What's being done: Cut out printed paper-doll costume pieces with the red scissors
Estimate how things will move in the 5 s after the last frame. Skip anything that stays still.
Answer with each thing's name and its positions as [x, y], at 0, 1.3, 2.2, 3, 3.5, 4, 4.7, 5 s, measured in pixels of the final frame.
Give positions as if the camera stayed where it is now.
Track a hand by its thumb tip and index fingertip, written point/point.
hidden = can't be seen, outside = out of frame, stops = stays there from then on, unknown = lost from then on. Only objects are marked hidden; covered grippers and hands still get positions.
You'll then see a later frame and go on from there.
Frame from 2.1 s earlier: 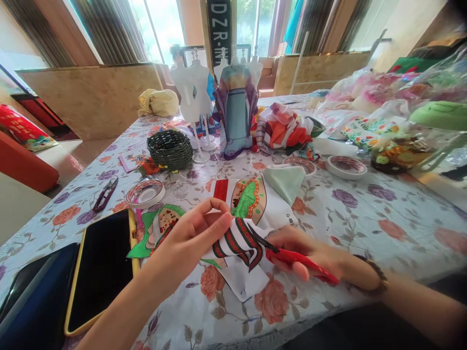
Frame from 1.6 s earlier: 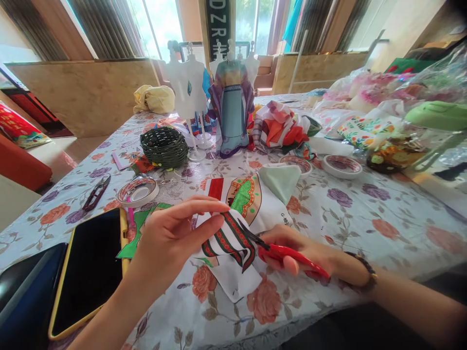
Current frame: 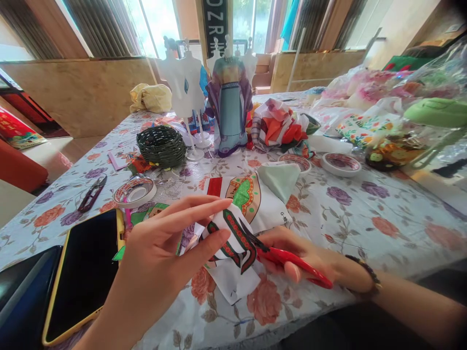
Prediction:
left hand: [227, 228]/[233, 204] [230, 228]/[236, 203] [227, 231]/[236, 204] [227, 234]/[236, 207] [227, 234]/[238, 206] [227, 234]/[237, 208] [227, 235]/[238, 211] [228, 236]/[240, 211]
right hand: [288, 277]/[281, 269] [288, 273]/[285, 267] [285, 275]/[284, 272] [285, 276]/[283, 268] [285, 278]/[284, 265] [282, 280]/[282, 268] [285, 284]/[283, 273] [283, 287]/[280, 269]

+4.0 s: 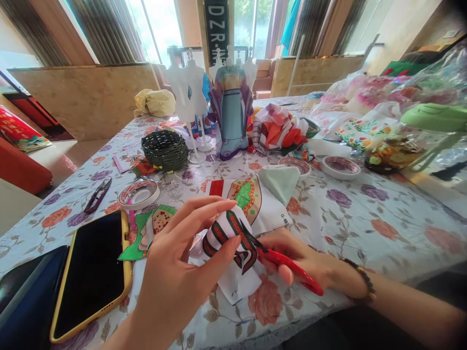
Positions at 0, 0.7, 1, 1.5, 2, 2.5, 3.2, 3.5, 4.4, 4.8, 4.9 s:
left hand: [229, 234]/[238, 209] [229, 235]/[240, 212] [230, 236]/[242, 211] [230, 235]/[241, 211] [231, 236]/[243, 210] [232, 233]/[241, 212] [231, 238]/[242, 216] [234, 237]/[245, 216] stops
right hand: [281, 277]/[282, 268] [284, 280]/[283, 273] [282, 284]/[281, 269] [285, 281]/[281, 269] [282, 278]/[283, 267] [280, 284]/[279, 271] [286, 288]/[282, 271] [288, 289]/[285, 269] [281, 284]/[279, 268] stops

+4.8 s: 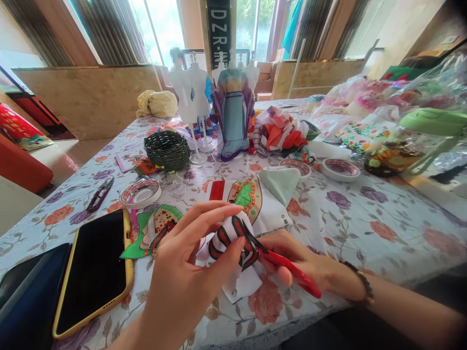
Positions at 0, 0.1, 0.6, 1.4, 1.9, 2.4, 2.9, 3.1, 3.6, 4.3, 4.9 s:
right hand: [281, 278]/[279, 267] [282, 280]/[280, 267] [278, 276]/[279, 269] [281, 283]/[278, 271] [276, 280]/[279, 269] [278, 275]/[279, 269] [270, 281]/[279, 270] [272, 282]/[278, 270] [279, 279]/[276, 273] [279, 279]/[278, 270] [276, 275]/[276, 271]

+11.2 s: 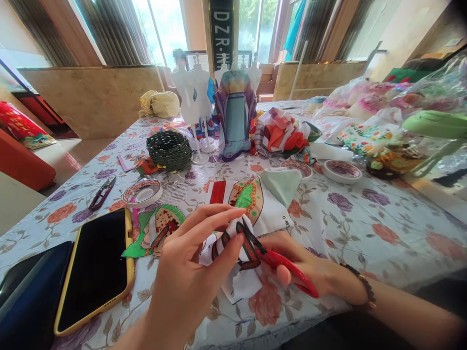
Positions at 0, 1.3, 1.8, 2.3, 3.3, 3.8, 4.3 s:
red-handled scissors: [276, 260] [274, 258] [275, 258] [276, 259] [273, 257] [273, 250] [270, 247]
white sheet with red-and-green striped costume print: [235, 252] [234, 251] [235, 251] [236, 251] [236, 251] [235, 246] [235, 242]
left hand: [235, 232]/[248, 219] [235, 231]/[247, 216] [236, 232]/[248, 214] [235, 229]/[249, 216] [234, 228]/[246, 214] [221, 221]/[225, 213] [240, 229]/[228, 247]
right hand: [279, 275]/[275, 271] [275, 273]/[274, 272] [276, 273]/[277, 273] [279, 277]/[278, 272] [274, 271]/[275, 270] [270, 255]/[275, 270] [269, 255]/[269, 262]

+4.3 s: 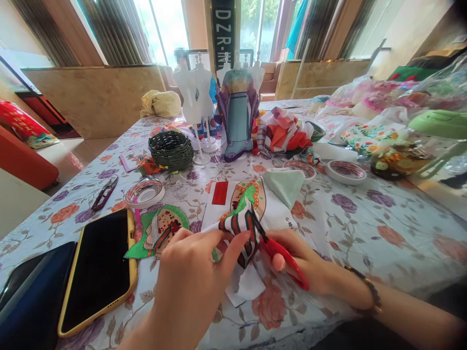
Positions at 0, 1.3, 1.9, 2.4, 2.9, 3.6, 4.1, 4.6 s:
red-handled scissors: [274, 250] [279, 256] [266, 257] [246, 246] [255, 245] [256, 248] [260, 247] [262, 251]
white sheet with red-and-green striped costume print: [238, 244] [236, 246] [221, 235] [210, 240] [216, 245] [220, 244] [216, 244] [214, 243]
left hand: [244, 231]/[231, 249] [224, 227]/[222, 236] [206, 211]/[206, 210] [199, 201]/[197, 198] [213, 205]/[212, 218] [227, 218]/[232, 231] [226, 219]/[230, 230] [224, 219]/[226, 237]
right hand: [274, 258]/[273, 264] [288, 271]/[281, 274] [274, 274]/[261, 281] [240, 234]/[244, 272] [249, 245]/[260, 273] [249, 256]/[259, 278] [254, 251]/[270, 273] [259, 262]/[265, 277]

